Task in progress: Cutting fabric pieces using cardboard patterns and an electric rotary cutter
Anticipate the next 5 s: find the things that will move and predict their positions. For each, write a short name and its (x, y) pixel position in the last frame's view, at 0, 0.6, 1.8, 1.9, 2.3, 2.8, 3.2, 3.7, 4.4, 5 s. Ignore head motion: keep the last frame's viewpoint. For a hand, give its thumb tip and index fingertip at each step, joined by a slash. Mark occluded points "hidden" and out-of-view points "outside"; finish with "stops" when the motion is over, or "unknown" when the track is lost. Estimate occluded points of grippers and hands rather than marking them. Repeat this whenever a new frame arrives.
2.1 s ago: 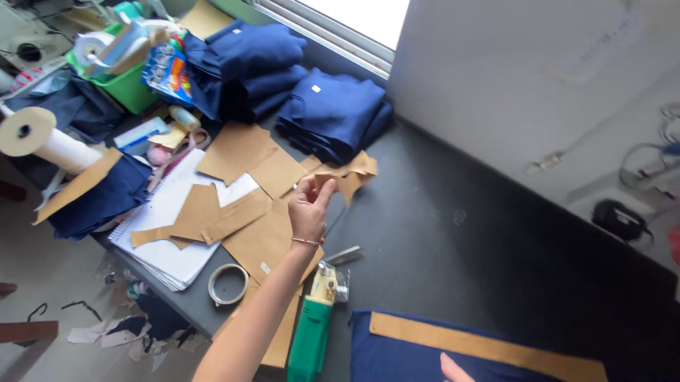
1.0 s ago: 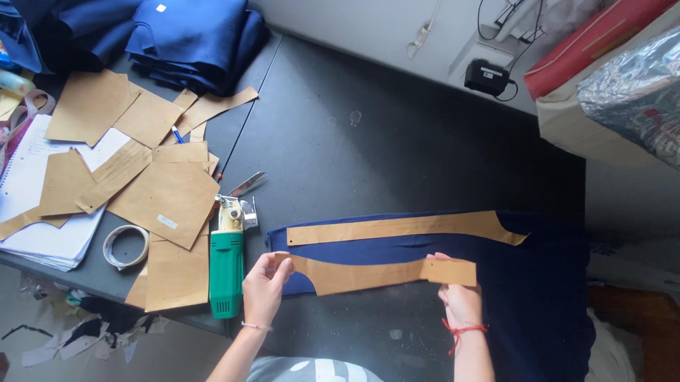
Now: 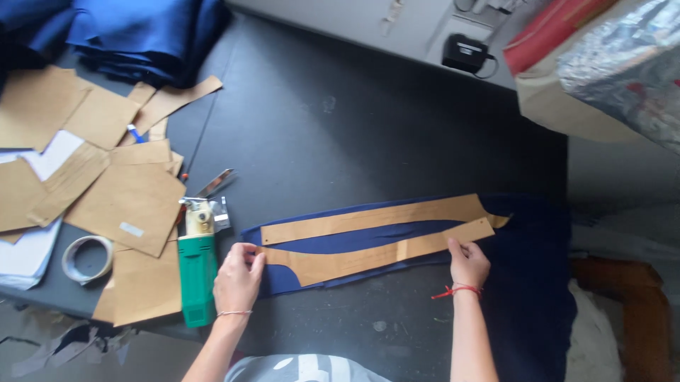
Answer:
small yellow-green tailor's chalk: hidden hidden hidden hidden hidden (266, 252) (234, 258) (238, 242) (254, 248) (261, 247)
left hand: (261, 256)/(254, 252) (261, 255)/(254, 254) (319, 275)/(269, 246) (318, 276)/(267, 249) (312, 275)/(258, 249) (313, 278)/(261, 249) (303, 270)/(271, 246) (313, 274)/(265, 248) (308, 275)/(268, 250) (310, 275)/(274, 250)
right hand: (450, 240)/(454, 246) (468, 245)/(465, 250) (433, 238)/(481, 238) (433, 238)/(481, 238) (444, 245)/(469, 235) (268, 260)/(271, 251) (237, 254)/(231, 256) (243, 239)/(237, 238) (256, 247)/(257, 246) (264, 245)/(263, 247)

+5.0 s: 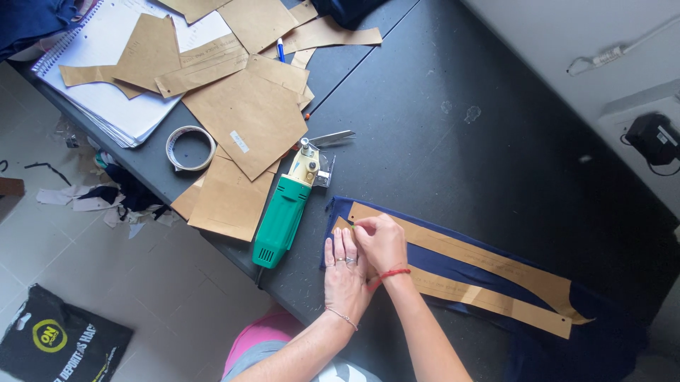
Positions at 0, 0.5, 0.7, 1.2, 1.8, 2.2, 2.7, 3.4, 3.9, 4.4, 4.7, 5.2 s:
small yellow-green tailor's chalk: (353, 226) (402, 261) (413, 266) (445, 274) (484, 287) (533, 300) (565, 311) (581, 327) hidden hidden hidden (574, 333)
left hand: (380, 275)/(362, 235) (385, 279)/(363, 245) (387, 280)/(365, 246) (398, 296)/(418, 289) (448, 301)/(483, 312) (473, 301)/(492, 310) (516, 316)/(530, 322) (518, 313)/(537, 323) (526, 312)/(557, 322) (536, 312)/(564, 324) stops
right hand: (359, 227)/(354, 227) (405, 260)/(402, 260) (416, 267)/(413, 266) (450, 276)/(445, 274) (490, 288)/(483, 286) (540, 304)/(531, 300) (568, 317)/(567, 311) (580, 330)/(584, 326) (592, 321)/(598, 317) (582, 324)/(585, 322) (581, 344)/(586, 340) (570, 334)/(582, 336)

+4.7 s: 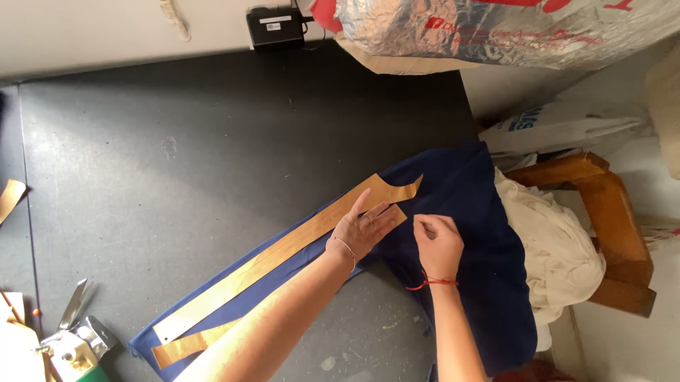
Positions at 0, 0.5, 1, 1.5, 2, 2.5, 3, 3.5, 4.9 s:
small yellow-green tailor's chalk: hidden (405, 221) hidden hidden hidden (239, 358) (318, 294) (173, 379) hidden
left hand: (365, 238)/(394, 221) (365, 238)/(395, 222) (356, 237)/(394, 226) (310, 281)/(307, 287) (244, 344)/(256, 335) (242, 345)/(263, 320) (236, 354)/(273, 311) (148, 380)/outside (143, 376)/(142, 363)
right hand: (418, 223)/(417, 217) (405, 224)/(410, 218) (345, 286)/(345, 283) (311, 291)/(310, 287) (306, 294)/(304, 287) (244, 356)/(249, 356) (320, 296)/(327, 292) (180, 378)/(176, 379) outside/(180, 379)

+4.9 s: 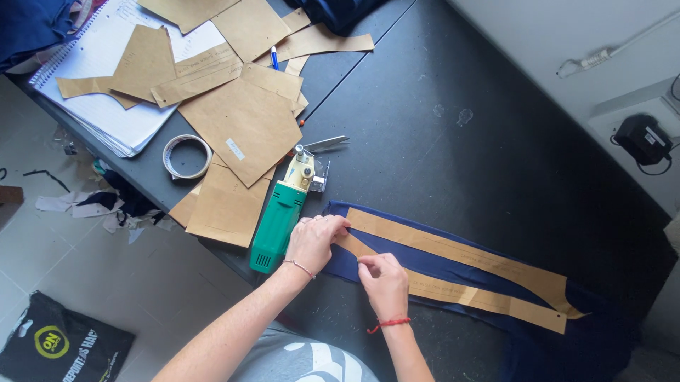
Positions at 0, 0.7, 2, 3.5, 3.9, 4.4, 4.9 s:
long curved cardboard pattern strip with a crease: (444, 291) (444, 291) (393, 348) (399, 323) stops
small yellow-green tailor's chalk: hidden (385, 282) (472, 348) hidden hidden hidden hidden
left hand: (333, 233)/(346, 227) (338, 233)/(345, 227) (325, 275)/(347, 262) (411, 295)/(433, 250) (415, 294)/(439, 250) (418, 291)/(435, 249) (481, 281)/(516, 277)
right hand: (359, 264)/(358, 262) (389, 285)/(388, 279) (483, 346)/(473, 348) (594, 320)/(616, 325) (599, 294)/(597, 287) (596, 287)/(598, 290) (565, 285)/(581, 292)

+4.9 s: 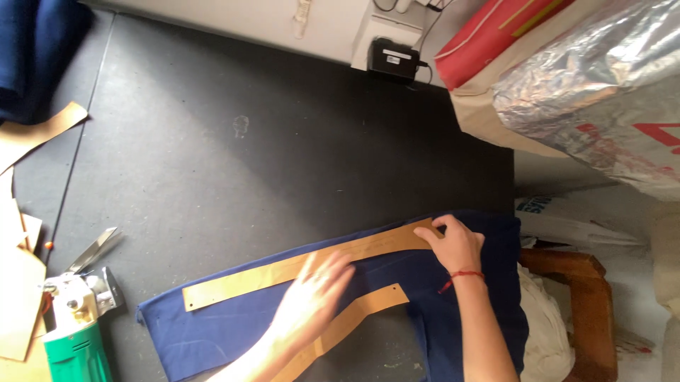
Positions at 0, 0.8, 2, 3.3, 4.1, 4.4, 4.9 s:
long cardboard pattern strip with a pointed tip: (324, 258) (323, 256) (326, 255) (338, 252) (330, 254) stops
left hand: (324, 289)/(350, 266) (373, 283)/(377, 247) (397, 240)/(415, 238) (269, 282)/(288, 266) (282, 312)/(279, 275) stops
right hand: (417, 229)/(436, 225) (424, 212)/(431, 219) (463, 237)/(475, 239) (423, 233)/(440, 225) (428, 231)/(442, 228) (436, 227)/(440, 231) (436, 228)/(442, 231)

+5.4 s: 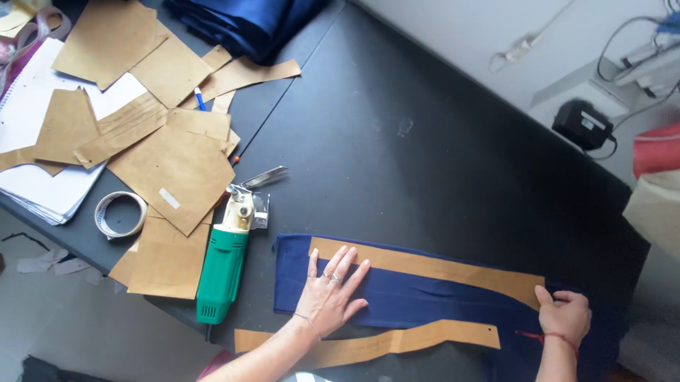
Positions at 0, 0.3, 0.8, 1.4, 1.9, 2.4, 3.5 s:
small yellow-green tailor's chalk: hidden (391, 257) (302, 251) (312, 238) (354, 245) (442, 259) (549, 273)
left hand: (367, 304)/(368, 263) (367, 309)/(367, 264) (365, 304)/(356, 266) (364, 307)/(363, 272) (366, 308)/(363, 264) (373, 308)/(372, 262) (511, 288)/(514, 288)
right hand: (542, 288)/(553, 297) (400, 260)/(396, 254) (307, 252)/(301, 247) (317, 237)/(312, 236) (358, 246)/(353, 245) (448, 262)/(443, 259) (551, 278)/(550, 271)

